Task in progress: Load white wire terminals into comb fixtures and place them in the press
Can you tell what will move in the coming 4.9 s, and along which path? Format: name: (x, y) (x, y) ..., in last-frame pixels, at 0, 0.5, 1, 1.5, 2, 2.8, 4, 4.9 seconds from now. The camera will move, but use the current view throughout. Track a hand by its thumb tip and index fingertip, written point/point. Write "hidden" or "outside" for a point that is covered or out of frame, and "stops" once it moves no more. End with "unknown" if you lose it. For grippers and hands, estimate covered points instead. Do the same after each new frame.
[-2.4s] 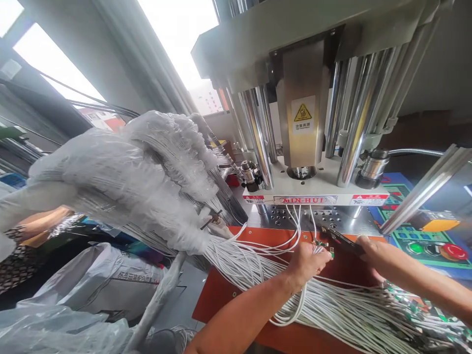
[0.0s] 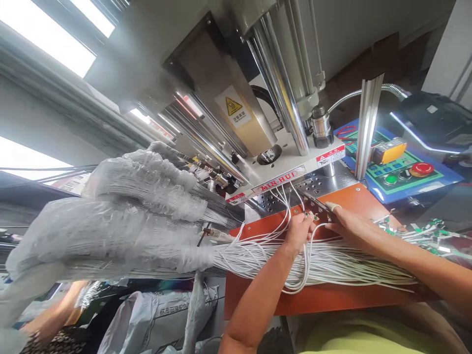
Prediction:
bunch of white wires with green terminals: (305, 258) (306, 254) (305, 252) (305, 250) (307, 249) (306, 245) stops
left hand: (316, 211)/(314, 222) (326, 216)/(319, 223) (327, 216)/(315, 221) (328, 215)/(316, 219) (328, 212)/(315, 217) (318, 206)/(314, 213) stops

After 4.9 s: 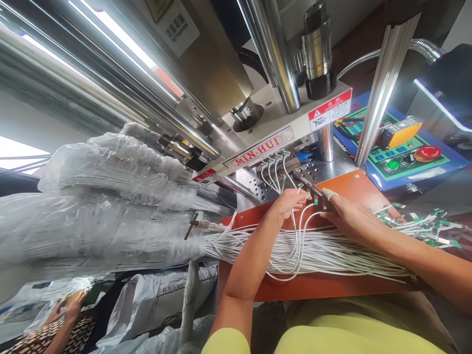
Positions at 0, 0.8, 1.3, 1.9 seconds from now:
left hand: (311, 198)/(307, 200) (291, 184)/(294, 192) (299, 193)/(296, 199) (299, 191)/(298, 196)

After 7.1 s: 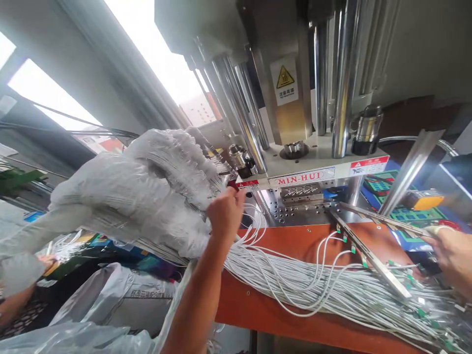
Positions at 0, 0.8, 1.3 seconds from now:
metal comb fixture bar: (365, 252) (364, 260) (347, 246)
metal comb fixture bar: (387, 220) (355, 221) (356, 223)
bunch of white wires with green terminals: (324, 270) (319, 274) (317, 278)
left hand: (243, 189)/(236, 196) (331, 238)/(336, 229) (327, 241)/(335, 230)
right hand: (423, 235)/(438, 251) (371, 228)/(374, 232) (359, 260)/(346, 238)

